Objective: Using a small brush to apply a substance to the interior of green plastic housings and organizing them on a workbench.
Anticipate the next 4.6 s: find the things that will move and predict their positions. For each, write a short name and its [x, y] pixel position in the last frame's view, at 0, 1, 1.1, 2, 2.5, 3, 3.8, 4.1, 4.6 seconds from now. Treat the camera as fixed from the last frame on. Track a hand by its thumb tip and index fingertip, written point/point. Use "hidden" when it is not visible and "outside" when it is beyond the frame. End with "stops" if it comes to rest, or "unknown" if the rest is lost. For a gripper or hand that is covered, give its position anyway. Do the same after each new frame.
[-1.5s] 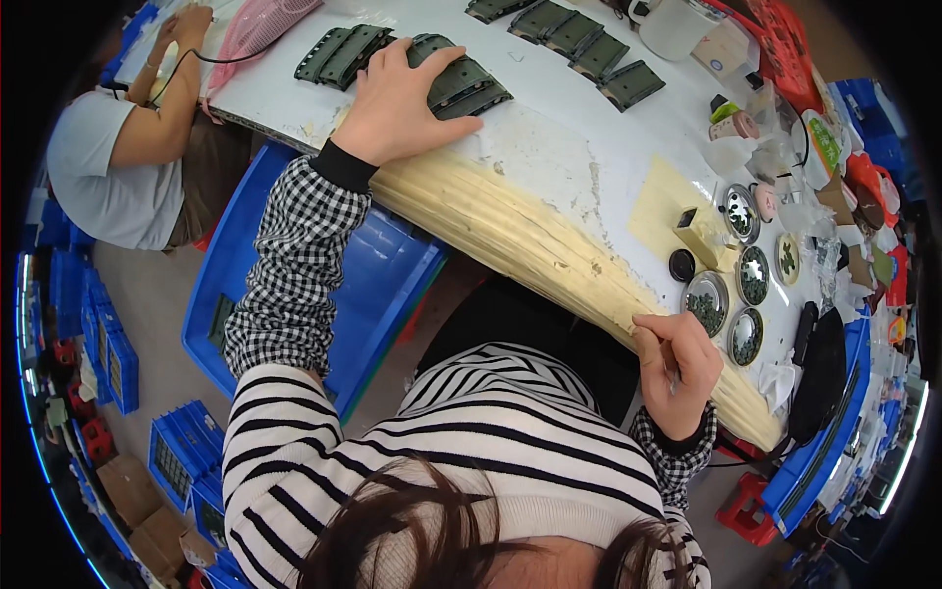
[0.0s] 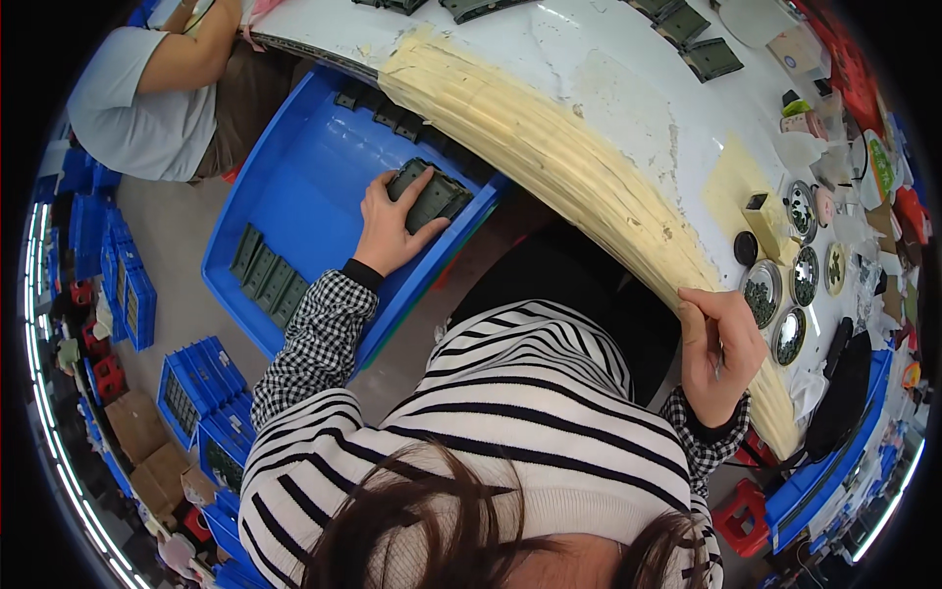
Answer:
first stack of green plastic housings: [431, 196] [378, 166] [387, 167] [416, 187] stops
second stack of green plastic housings: hidden hidden hidden outside outside outside [360, 142] [329, 124] [350, 140]
left hand: [441, 224]/[428, 172] [389, 174]/[366, 143] [394, 176]/[377, 145] [496, 14]/outside [499, 28]/outside [419, 43]/[389, 6] [370, 159]/[354, 145] [333, 134]/[320, 127] [332, 138]/[320, 133]

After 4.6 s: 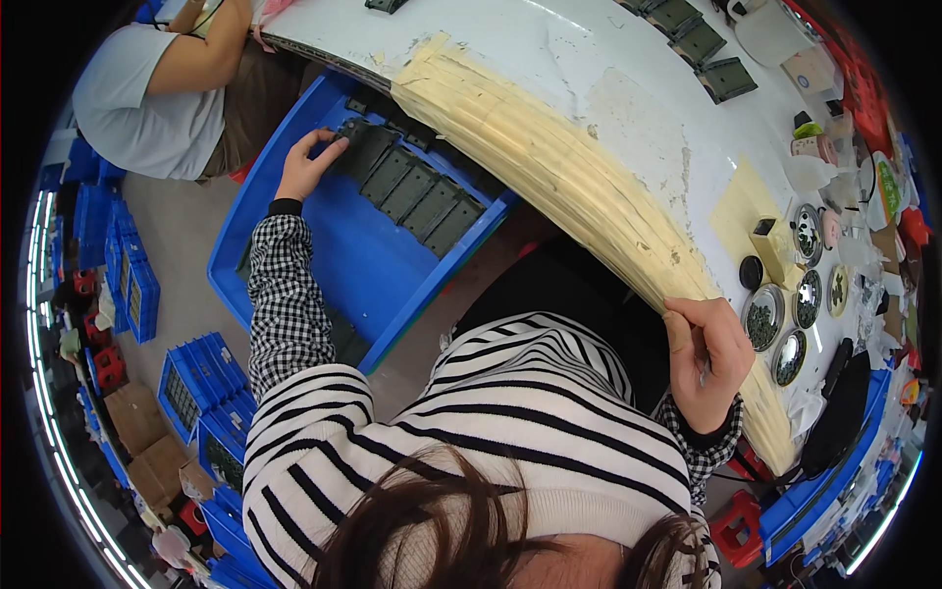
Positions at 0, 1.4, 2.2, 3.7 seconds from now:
second stack of green plastic housings: [362, 149] [375, 132] [375, 132] hidden
green plastic housing: [726, 80] [726, 80] [726, 80] [720, 239]
left hand: [342, 143]/[330, 137] [375, 115]/[338, 112] [446, 171]/[405, 135] [734, 227]/[732, 216]

